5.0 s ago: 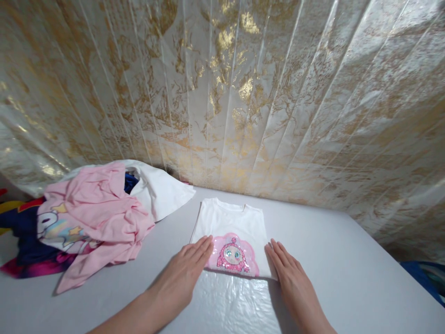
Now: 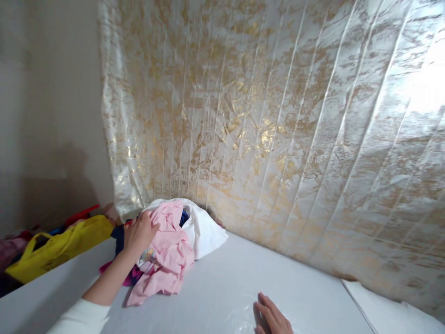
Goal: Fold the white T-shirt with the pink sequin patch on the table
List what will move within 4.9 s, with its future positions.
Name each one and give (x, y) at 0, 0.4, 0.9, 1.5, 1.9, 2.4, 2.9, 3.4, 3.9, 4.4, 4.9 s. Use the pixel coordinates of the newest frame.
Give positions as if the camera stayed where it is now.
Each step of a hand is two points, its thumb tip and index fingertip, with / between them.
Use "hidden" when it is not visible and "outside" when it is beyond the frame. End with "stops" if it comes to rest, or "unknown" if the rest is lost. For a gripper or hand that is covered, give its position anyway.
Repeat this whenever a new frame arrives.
pink Snoopy T-shirt: (165, 250) (196, 261) (244, 295) (283, 316) (274, 329) (242, 308) outside outside (288, 321) outside outside
left hand: (157, 223)/(156, 216) (238, 265)/(241, 266) (226, 286)/(233, 266) (239, 314)/(251, 315) unknown

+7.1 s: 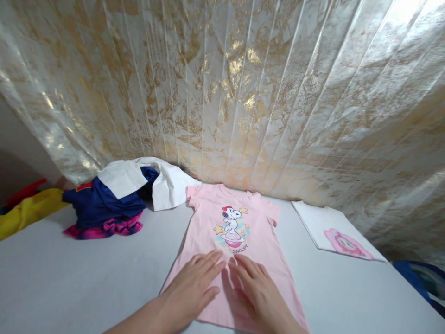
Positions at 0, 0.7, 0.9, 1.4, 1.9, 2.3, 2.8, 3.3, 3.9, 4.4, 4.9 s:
left hand: (212, 286)/(227, 265) (210, 279)/(217, 249) (214, 299)/(224, 258) (235, 279)/(250, 270) (219, 268)/(232, 252) (200, 244)/(202, 220) (225, 239)/(223, 220) (226, 212)/(226, 202) (219, 198)/(221, 190) (225, 205)/(226, 196) (225, 238)/(228, 221)
right hand: (247, 279)/(235, 261) (260, 254)/(264, 236) (254, 272)/(251, 249) (250, 225)/(249, 214) (221, 226)/(217, 210) unknown

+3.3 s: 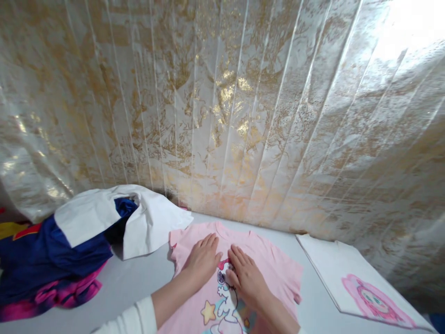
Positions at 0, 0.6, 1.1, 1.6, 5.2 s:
left hand: (219, 256)/(220, 241) (212, 235)/(214, 223) (219, 245)/(220, 232) (216, 304)/(221, 274) (178, 258)/(180, 250)
right hand: (232, 267)/(232, 249) (251, 249)/(257, 236) (254, 256)/(259, 242) (242, 309)/(240, 276) unknown

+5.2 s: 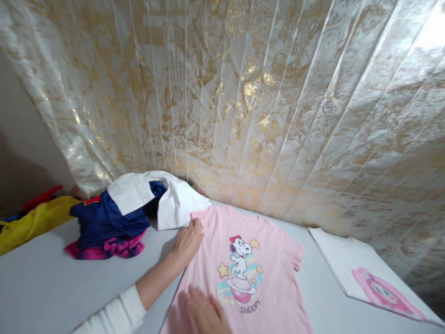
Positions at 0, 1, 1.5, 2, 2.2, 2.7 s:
pink Snoopy T-shirt: (241, 278) (241, 278) (241, 278) (241, 278) (241, 278) (251, 267)
left hand: (200, 233)/(201, 227) (227, 225)/(224, 214) (237, 231)/(237, 219) (226, 222)/(226, 212) (204, 223)/(204, 212) (218, 228)/(225, 216)

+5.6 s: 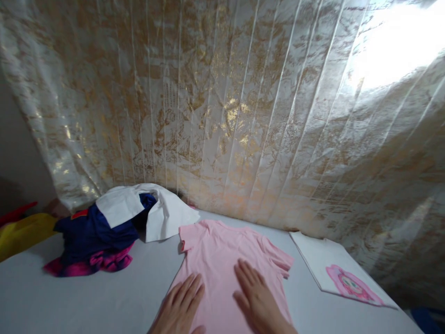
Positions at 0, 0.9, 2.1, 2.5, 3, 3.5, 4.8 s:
right hand: (238, 292)/(237, 269) (226, 244)/(225, 231) (236, 240)/(241, 229) (241, 235)/(246, 226) (250, 252)/(253, 240) (264, 244)/(263, 235) (263, 307)/(267, 282)

